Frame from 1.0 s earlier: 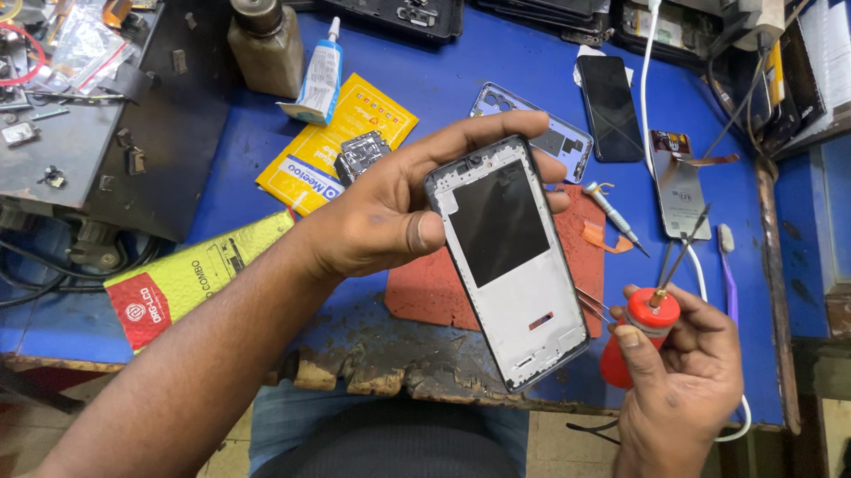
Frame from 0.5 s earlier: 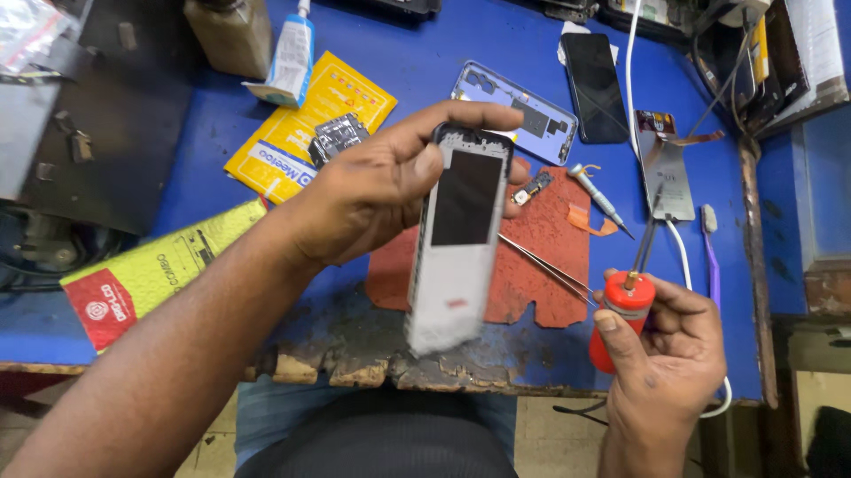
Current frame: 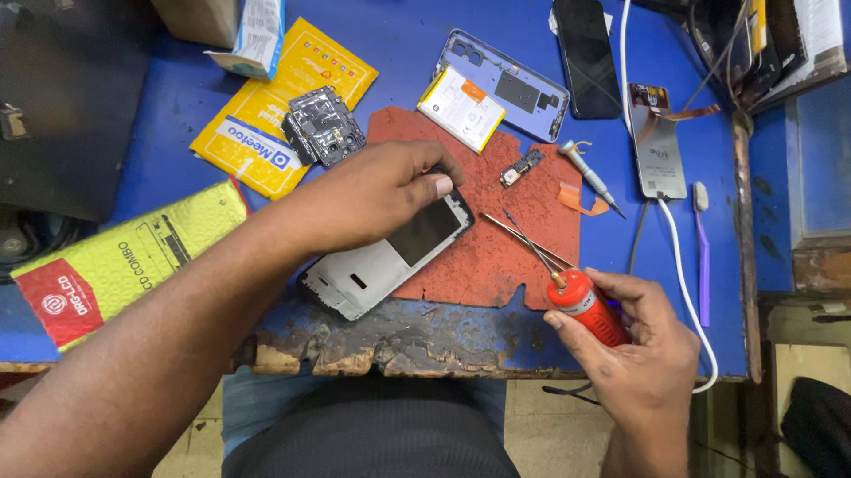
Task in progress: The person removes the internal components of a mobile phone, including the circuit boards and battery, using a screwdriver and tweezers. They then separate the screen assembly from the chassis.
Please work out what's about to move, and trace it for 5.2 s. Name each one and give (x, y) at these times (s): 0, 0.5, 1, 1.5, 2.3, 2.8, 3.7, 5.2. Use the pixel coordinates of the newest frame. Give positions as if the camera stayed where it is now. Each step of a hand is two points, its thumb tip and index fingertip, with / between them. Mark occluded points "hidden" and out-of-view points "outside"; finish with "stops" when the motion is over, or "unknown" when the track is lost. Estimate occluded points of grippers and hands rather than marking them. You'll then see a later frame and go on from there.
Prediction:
phone chassis with black rim: (388, 252) (381, 257) (381, 257) (381, 257) (381, 257) (381, 257) (381, 257) (446, 147)
red electric glue remover tool: (586, 309) (575, 333) (490, 442) outside outside outside (514, 433) (643, 253)
left hand: (447, 185)/(449, 181) (450, 189)/(465, 167) (371, 425)/(355, 410) outside outside outside (353, 405)/(323, 428) (424, 198)/(443, 124)
right hand: (553, 313)/(594, 276) (542, 349)/(574, 305) (465, 464)/(472, 396) outside outside (453, 410)/(471, 384) (468, 472)/(488, 403) (546, 277)/(573, 238)

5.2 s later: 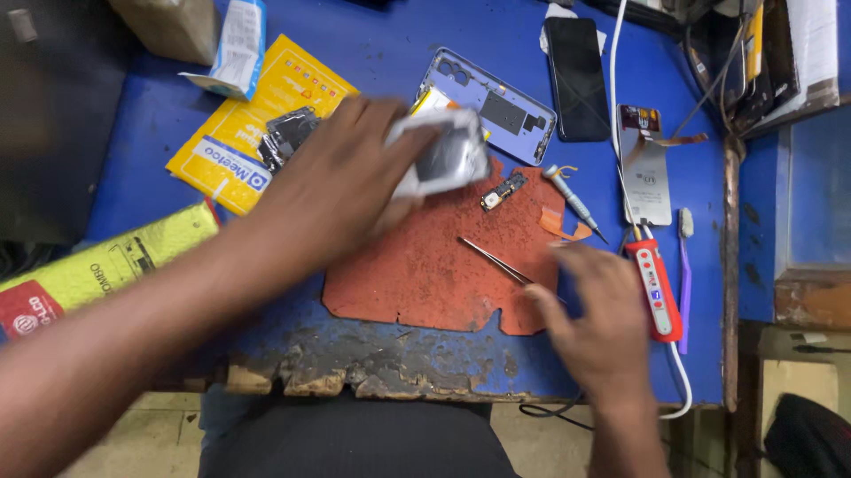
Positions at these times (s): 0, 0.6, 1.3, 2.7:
phone chassis with black rim: (425, 157) (399, 104) stops
metal tweezers: (503, 266) (572, 232) (585, 267) (585, 267)
yellow-green LCD combo package: (104, 272) (104, 272) (176, 320) (160, 214)
left hand: (405, 207)/(423, 132) (217, 217)/(174, 143) (44, 294)/(146, 213) (373, 319)/(409, 266)
right hand: (530, 289)/(559, 251) (592, 264)/(597, 262) (337, 429)/(356, 306) (517, 312)/(502, 272)

